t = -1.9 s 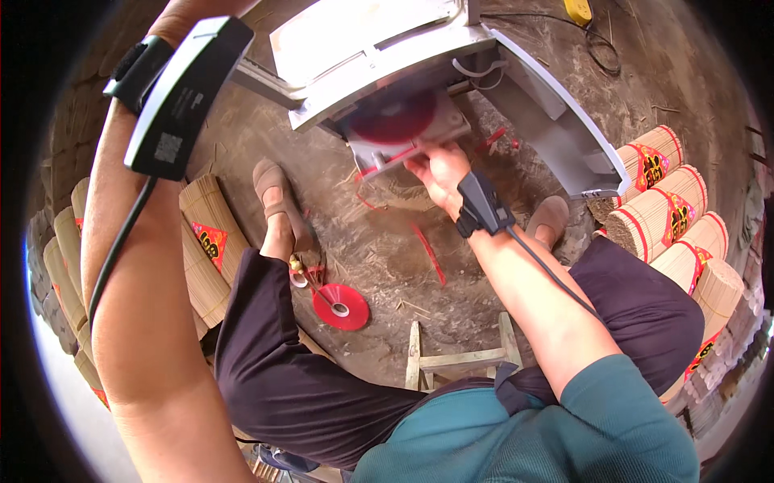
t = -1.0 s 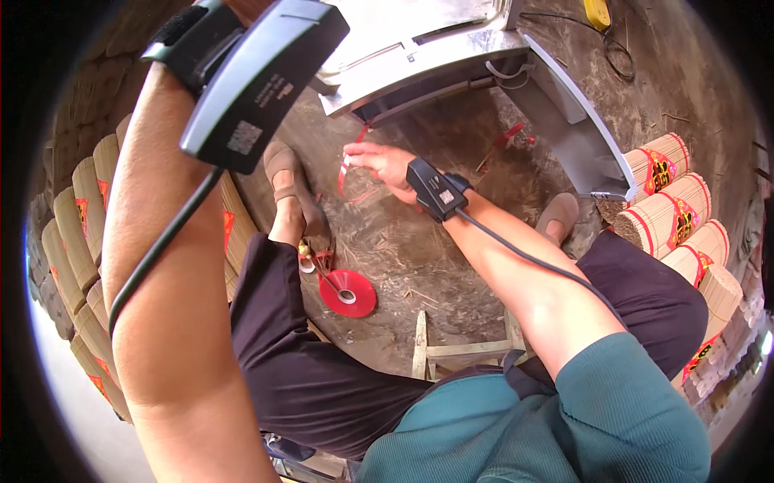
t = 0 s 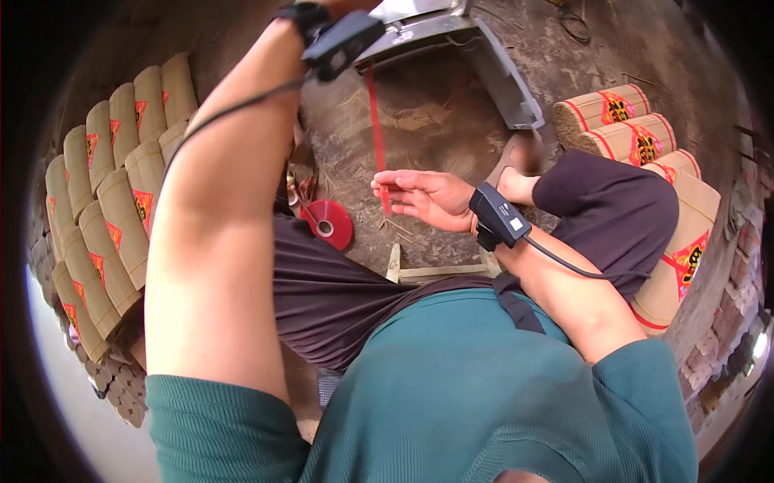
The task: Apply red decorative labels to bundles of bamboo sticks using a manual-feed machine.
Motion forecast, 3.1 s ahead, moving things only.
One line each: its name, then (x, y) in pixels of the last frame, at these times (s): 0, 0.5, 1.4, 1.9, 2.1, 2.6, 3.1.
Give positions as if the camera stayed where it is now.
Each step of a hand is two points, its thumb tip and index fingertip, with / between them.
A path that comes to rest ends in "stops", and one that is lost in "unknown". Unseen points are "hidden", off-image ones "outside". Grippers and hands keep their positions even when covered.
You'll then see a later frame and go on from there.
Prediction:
grey banding machine with arch: (411, 24) (401, 19) (401, 19) (401, 19) (401, 19) (401, 19) (390, 16)
red banding tape strip: (379, 145) (394, 156) (384, 140) (404, 172) (411, 158) (331, 72) (362, 73)
left hand: outside (383, 162)/(410, 149) (389, 173)/(387, 166) (405, 185)/(402, 170) (404, 168)/(401, 155) (360, 98)/(361, 81) (389, 102)/(394, 102)
right hand: (400, 176)/(378, 179) (415, 180)/(397, 182) (433, 195)/(434, 170) (424, 162)/(423, 172) (424, 149)/(424, 162) outside outside

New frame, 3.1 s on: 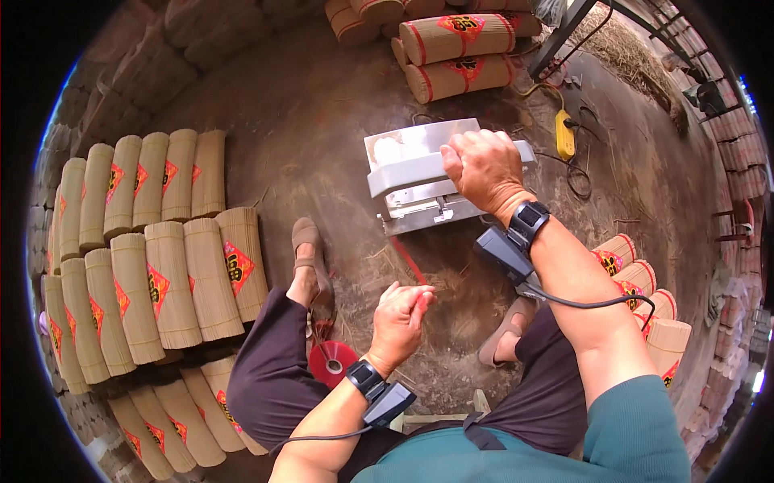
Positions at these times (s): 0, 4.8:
grey banding machine with arch: (429, 184) (440, 137)
red banding tape strip: (411, 263) (420, 212)
left hand: (430, 294)/(432, 291) (393, 178)/(393, 178)

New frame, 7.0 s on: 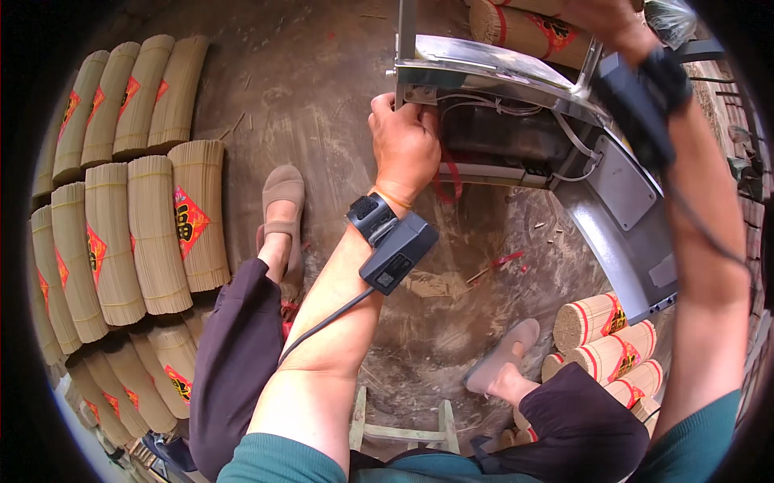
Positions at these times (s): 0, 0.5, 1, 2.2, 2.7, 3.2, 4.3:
grey banding machine with arch: (496, 91) (527, 87) (532, 87) (530, 88) (529, 106) (528, 116) (540, 174)
red banding tape strip: (451, 179) (441, 179) (436, 179) (439, 156) (445, 216) stops
right hand: outside (421, 95)/(436, 57) (423, 90)/(440, 59) (422, 85)/(437, 54) (430, 94)/(442, 68) (435, 99)/(430, 90) (540, 131)/(515, 146)

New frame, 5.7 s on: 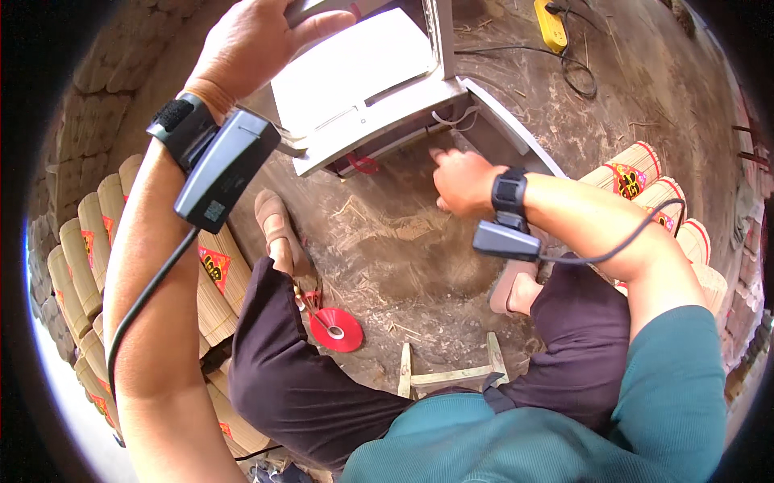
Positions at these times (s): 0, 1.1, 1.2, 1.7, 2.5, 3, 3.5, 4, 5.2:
grey banding machine with arch: (369, 106) (359, 99) (359, 100) (354, 104) (360, 90) (357, 96) (370, 87) (369, 87) (356, 90)
left hand: (335, 22)/(299, 9) (341, 9)/(298, 11) (339, 9)/(295, 11) (332, 11)/(289, 12) (332, 36)/(297, 9) (334, 13)/(295, 2) (351, 139)/(253, 111) (324, 154)/(301, 144) (316, 150)/(296, 136)
right hand: (450, 201)/(450, 183) (450, 166)/(446, 155) (448, 167)/(445, 155) (451, 161)/(452, 155) (439, 61)/(436, 81) outside outside outside outside

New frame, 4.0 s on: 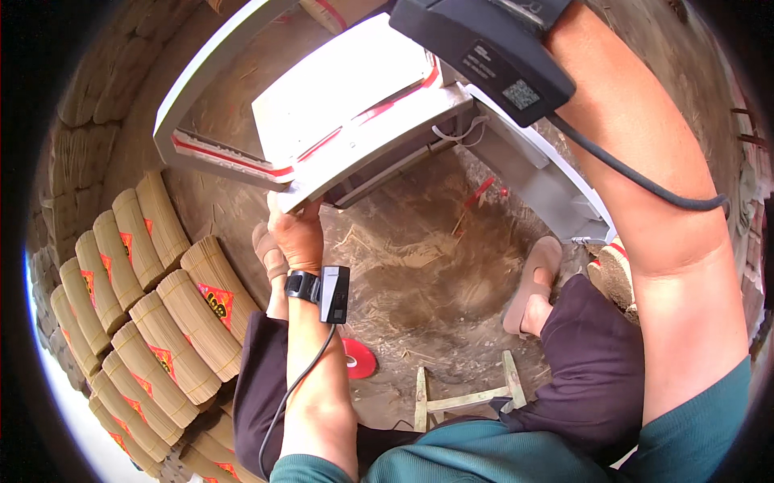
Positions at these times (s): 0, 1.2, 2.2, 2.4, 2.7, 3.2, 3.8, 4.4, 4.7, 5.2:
grey banding machine with arch: (357, 115) (344, 118) (346, 122) (357, 119) (356, 127) (360, 149) (431, 174) (430, 159) (422, 170) (420, 216)
grey hinged machine door: (542, 175) (542, 175) (542, 175) (542, 175) (535, 148) (471, 174) (410, 201) stops
left hand: (315, 188)/(290, 179) (306, 185)/(284, 171) (311, 186)/(292, 175) (312, 196)/(287, 192) (553, 271)/(571, 213) (522, 250)/(516, 216) (330, 158)/(295, 130) (344, 174)/(290, 138) (316, 152)/(289, 129) (276, 245)/(229, 163)
right hand: outside outside outside outside outside outside (456, 53)/(441, 70) (449, 104)/(433, 122) (456, 93)/(451, 112) (689, 141)/(614, 106)

